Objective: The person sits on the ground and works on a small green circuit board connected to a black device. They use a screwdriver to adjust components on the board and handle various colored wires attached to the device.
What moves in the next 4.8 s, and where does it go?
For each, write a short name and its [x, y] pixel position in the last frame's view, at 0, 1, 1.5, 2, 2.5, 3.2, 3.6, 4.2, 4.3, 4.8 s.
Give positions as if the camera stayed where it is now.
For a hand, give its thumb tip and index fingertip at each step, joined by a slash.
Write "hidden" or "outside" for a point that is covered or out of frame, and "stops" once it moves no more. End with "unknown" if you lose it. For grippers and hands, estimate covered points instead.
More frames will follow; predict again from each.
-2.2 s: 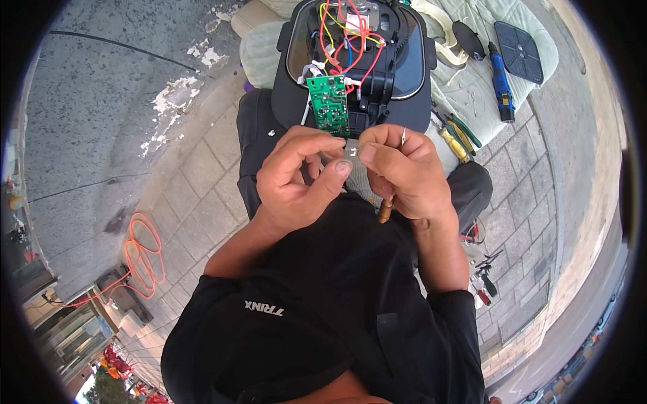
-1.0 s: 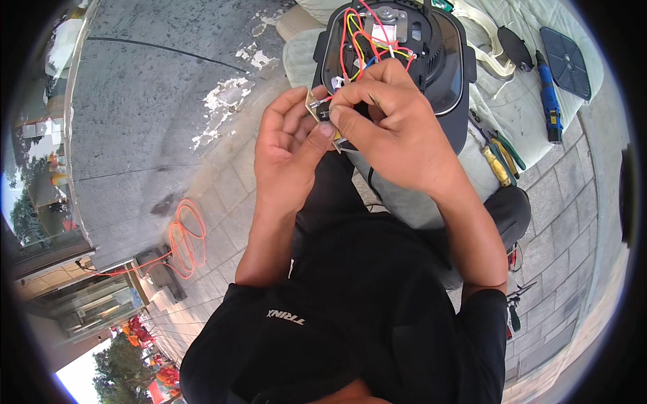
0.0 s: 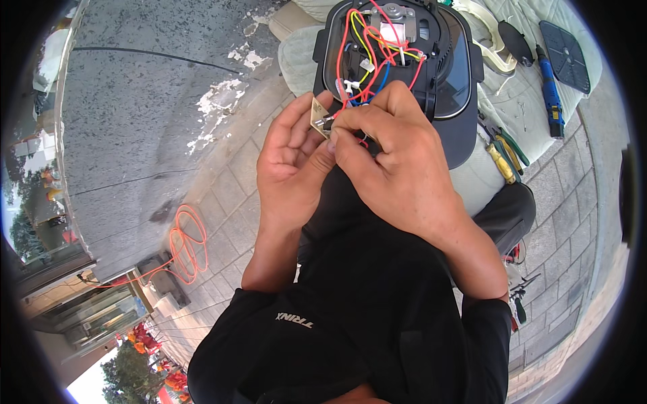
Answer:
right hand: [347, 137]/[347, 122] [353, 143]/[350, 129] [353, 145]/[351, 132] [353, 145]/[351, 133] [353, 144]/[350, 134] [347, 149]/[349, 135] [353, 156]/[350, 131] [343, 153]/[350, 122] [342, 151]/[349, 120] [339, 150]/[344, 117]

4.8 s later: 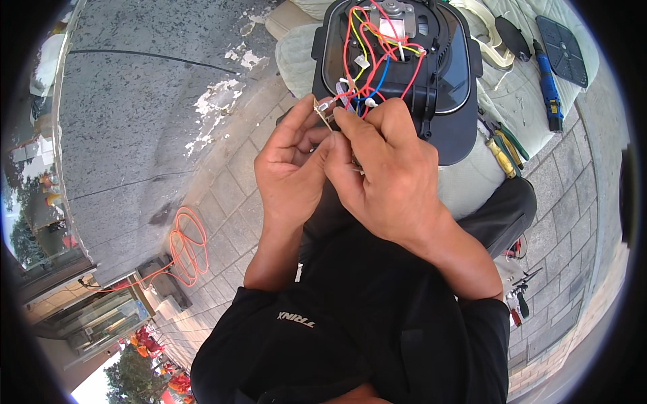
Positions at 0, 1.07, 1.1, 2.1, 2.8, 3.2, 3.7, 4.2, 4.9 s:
small green circuit board: [325, 116] [332, 120] [334, 120] [377, 123] [377, 123] [368, 132] [340, 135] [346, 139] [334, 132]
tiny metal-legged component: hidden hidden hidden [353, 154] [359, 144] [369, 141] [364, 138] [353, 133] hidden
left hand: [335, 141]/[310, 97] [353, 145]/[314, 101] [350, 146]/[314, 106] [348, 160]/[348, 144] [353, 159]/[342, 136] [373, 156]/[343, 103] [353, 147]/[334, 104] [329, 135]/[331, 121] [336, 145]/[330, 110]
right hand: [340, 146]/[345, 113] [357, 142]/[359, 132] [359, 145]/[360, 136] [365, 158]/[367, 147] [375, 146]/[370, 147] [386, 136]/[376, 142] [379, 129]/[370, 141] [371, 135]/[366, 128] [364, 137]/[362, 132]

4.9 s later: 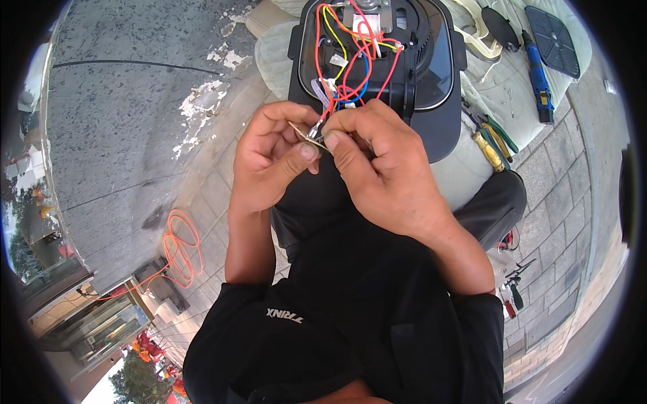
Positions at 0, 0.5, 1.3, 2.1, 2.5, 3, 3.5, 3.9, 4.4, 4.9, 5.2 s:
small green circuit board: [308, 138] [287, 125] [311, 120] [313, 121] [306, 124] stops
left hand: [313, 150]/[306, 114] [302, 140]/[287, 110] [326, 129]/[309, 93] [333, 140]/[319, 91] [327, 147]/[316, 94] [323, 149]/[312, 97] [326, 149]/[312, 94] stops
right hand: [340, 141]/[337, 137] [320, 141]/[321, 139] [332, 139]/[337, 130] [339, 132]/[337, 124] [331, 142]/[332, 131] [325, 148]/[330, 133] [329, 143]/[330, 132] [327, 150]/[332, 133] [327, 155]/[333, 136] [331, 147]/[332, 137] [334, 150]/[335, 137]

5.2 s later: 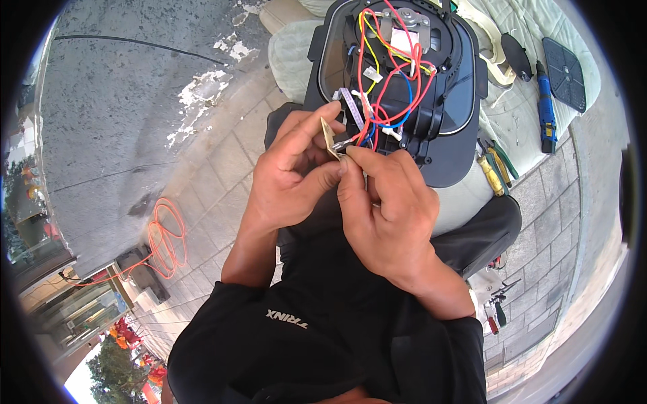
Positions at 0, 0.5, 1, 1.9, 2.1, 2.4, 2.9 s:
left hand: [342, 166]/[336, 104] [343, 165]/[324, 100] [337, 166]/[339, 142] [302, 134]/[325, 131] [302, 134]/[321, 131] [310, 135]/[325, 129] [317, 137]/[331, 129]
right hand: [354, 166]/[358, 153] [349, 167]/[353, 150] [346, 168]/[351, 149] [349, 153]/[352, 138] [352, 152]/[351, 134] [348, 158]/[347, 128] [339, 164]/[345, 128]

